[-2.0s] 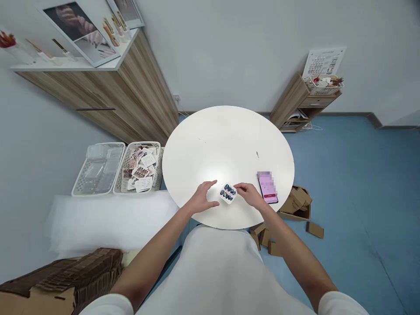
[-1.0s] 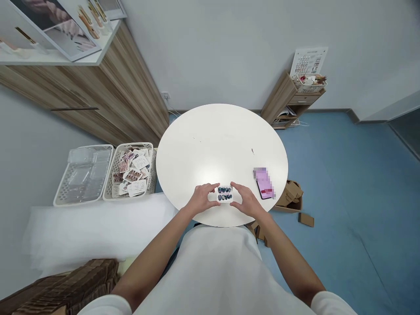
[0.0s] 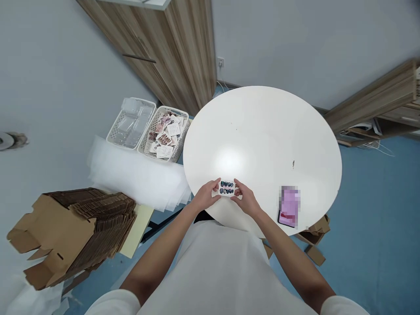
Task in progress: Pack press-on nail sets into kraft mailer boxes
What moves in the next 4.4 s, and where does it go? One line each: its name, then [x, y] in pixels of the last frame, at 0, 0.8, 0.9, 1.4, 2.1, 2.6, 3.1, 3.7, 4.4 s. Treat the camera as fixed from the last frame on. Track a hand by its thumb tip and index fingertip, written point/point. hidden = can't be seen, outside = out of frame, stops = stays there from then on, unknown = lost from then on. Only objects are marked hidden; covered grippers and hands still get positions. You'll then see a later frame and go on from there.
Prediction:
white card of dark press-on nails: [226, 187] [198, 156] stops
left hand: [220, 196]/[223, 178] [191, 160]/[195, 149] [191, 160]/[195, 149] [191, 163]/[193, 150] [191, 165]/[194, 153] [195, 187]/[196, 174] [190, 217]/[189, 200] [140, 191]/[141, 181] [121, 151]/[121, 139]
right hand: [233, 197]/[234, 179] [200, 163]/[203, 150] [201, 163]/[204, 151] [202, 162]/[205, 147] [201, 163]/[205, 148] [221, 185]/[223, 176] [219, 201]/[217, 195] [156, 176]/[157, 173] [125, 155]/[130, 141]

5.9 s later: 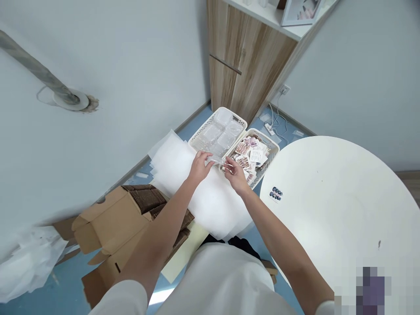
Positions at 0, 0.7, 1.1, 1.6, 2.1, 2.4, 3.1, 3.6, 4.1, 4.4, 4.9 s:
clear hinged plastic case: [217, 162] [309, 244] [362, 293] [358, 291] [368, 302] [365, 306] [381, 310] outside outside outside outside
left hand: [213, 162]/[213, 156] [313, 244]/[304, 234] [361, 296]/[341, 256] [354, 293]/[340, 276] [371, 298]/[354, 280] [367, 305]/[353, 286] outside/[384, 296] outside/[389, 301] outside/[392, 305] outside/[393, 310] outside
right hand: [224, 173]/[226, 157] [322, 259]/[318, 237] outside/[369, 287] outside/[361, 301] outside/[389, 302] outside/[381, 301] outside/[397, 300] outside/[402, 310] outside outside outside

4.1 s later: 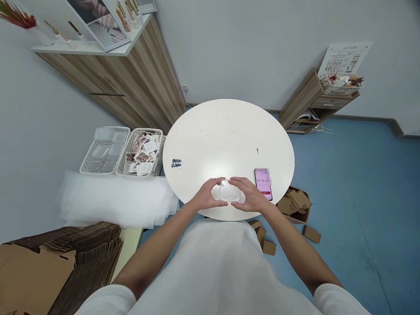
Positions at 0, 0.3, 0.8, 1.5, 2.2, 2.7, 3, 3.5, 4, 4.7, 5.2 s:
clear hinged plastic case: [230, 191] [231, 192] [231, 197] [227, 192] [225, 185] [225, 183] stops
left hand: [227, 205]/[227, 179] [228, 206]/[229, 182] [228, 211]/[230, 186] [219, 195]/[220, 192] [218, 192]/[219, 190] [218, 190]/[219, 187] [217, 191]/[219, 186] [214, 193]/[215, 186] [215, 197]/[217, 190] [170, 175]/[171, 167] [172, 171]/[175, 159]
right hand: [234, 204]/[229, 183] [235, 206]/[230, 184] [233, 208]/[231, 188] [235, 185]/[230, 178] [233, 194]/[232, 187] [231, 191]/[232, 185] [229, 194]/[231, 187] [232, 202]/[235, 190] [231, 207]/[236, 191] [193, 179]/[194, 169] [182, 171]/[184, 160]

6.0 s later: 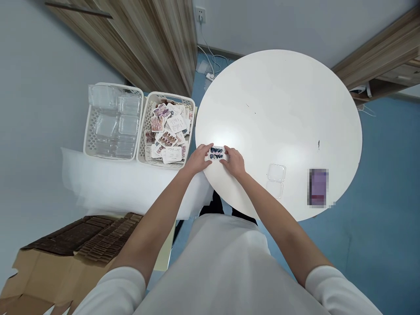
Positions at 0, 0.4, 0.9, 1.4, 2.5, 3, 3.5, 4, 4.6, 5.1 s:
white card of dark press-on nails: [217, 153] [228, 158] [279, 186] [277, 193] [274, 189] [274, 191] [287, 199] [298, 211] [310, 217] [316, 214]
clear hinged plastic case: [276, 179] [276, 179] [276, 179] [276, 179] [274, 181] [275, 183] [288, 191] [299, 202] [310, 210] [313, 212]
left hand: [210, 161]/[214, 145] [221, 167]/[223, 148] [269, 193]/[275, 175] [270, 201]/[275, 185] [266, 197]/[267, 177] [267, 200]/[268, 190] [281, 200]/[275, 191] [292, 211]/[285, 202] [300, 214]/[294, 205] [302, 210]/[299, 204]
right hand: [222, 160]/[223, 146] [234, 166]/[235, 149] [281, 194]/[285, 178] [278, 201]/[281, 186] [277, 196]/[281, 180] [282, 195]/[278, 183] [295, 206]/[293, 192] [320, 204]/[306, 194] [335, 214]/[326, 202] [334, 216]/[325, 206]

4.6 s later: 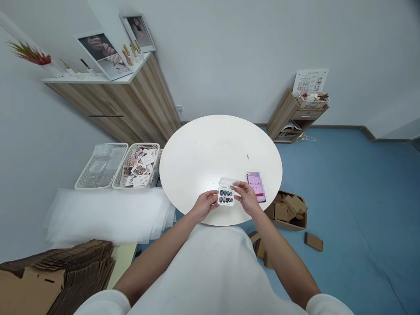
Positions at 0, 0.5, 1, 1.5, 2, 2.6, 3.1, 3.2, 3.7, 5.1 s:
white card of dark press-on nails: [226, 197] [228, 193] [228, 191] [233, 196] [226, 195] [201, 189] [174, 176] [173, 174] [171, 171] [171, 170]
clear hinged plastic case: [226, 192] [228, 193] [229, 190] [234, 195] [227, 195] [200, 188] [172, 175] [171, 174] [170, 171] [171, 170]
left hand: [218, 196]/[219, 194] [218, 192]/[221, 191] [222, 195]/[219, 190] [228, 199]/[224, 193] [226, 209]/[221, 186] [199, 201]/[196, 181] [172, 185]/[169, 174] [171, 183]/[168, 173] [169, 178]/[166, 169] [165, 215]/[163, 209]
right hand: [237, 188]/[236, 184] [238, 191]/[236, 188] [239, 194]/[237, 188] [241, 201]/[240, 196] [235, 200]/[233, 193] [207, 197]/[204, 183] [178, 183]/[177, 174] [176, 181]/[175, 173] [175, 177]/[174, 170] [180, 199]/[176, 190]

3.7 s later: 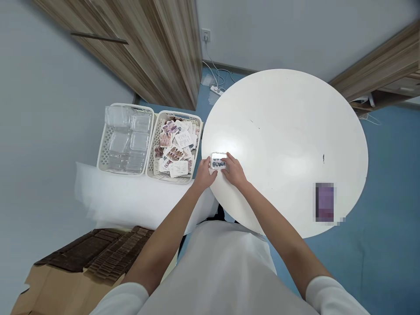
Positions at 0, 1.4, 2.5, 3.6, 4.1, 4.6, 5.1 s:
white foam wrap sheet: [141, 198] [141, 198] [141, 198] [141, 212] [180, 201] [254, 202] [273, 191]
left hand: [217, 172]/[211, 157] [217, 220]/[212, 209] [176, 219]/[163, 208] [140, 231]/[148, 223] [175, 214]/[169, 202] [242, 198]/[241, 198] [268, 204]/[253, 185]
right hand: [224, 170]/[221, 160] [235, 205]/[229, 193] [178, 201]/[172, 185] [146, 243]/[137, 227] [205, 212]/[207, 197] [299, 219]/[294, 217] [304, 208]/[304, 193]

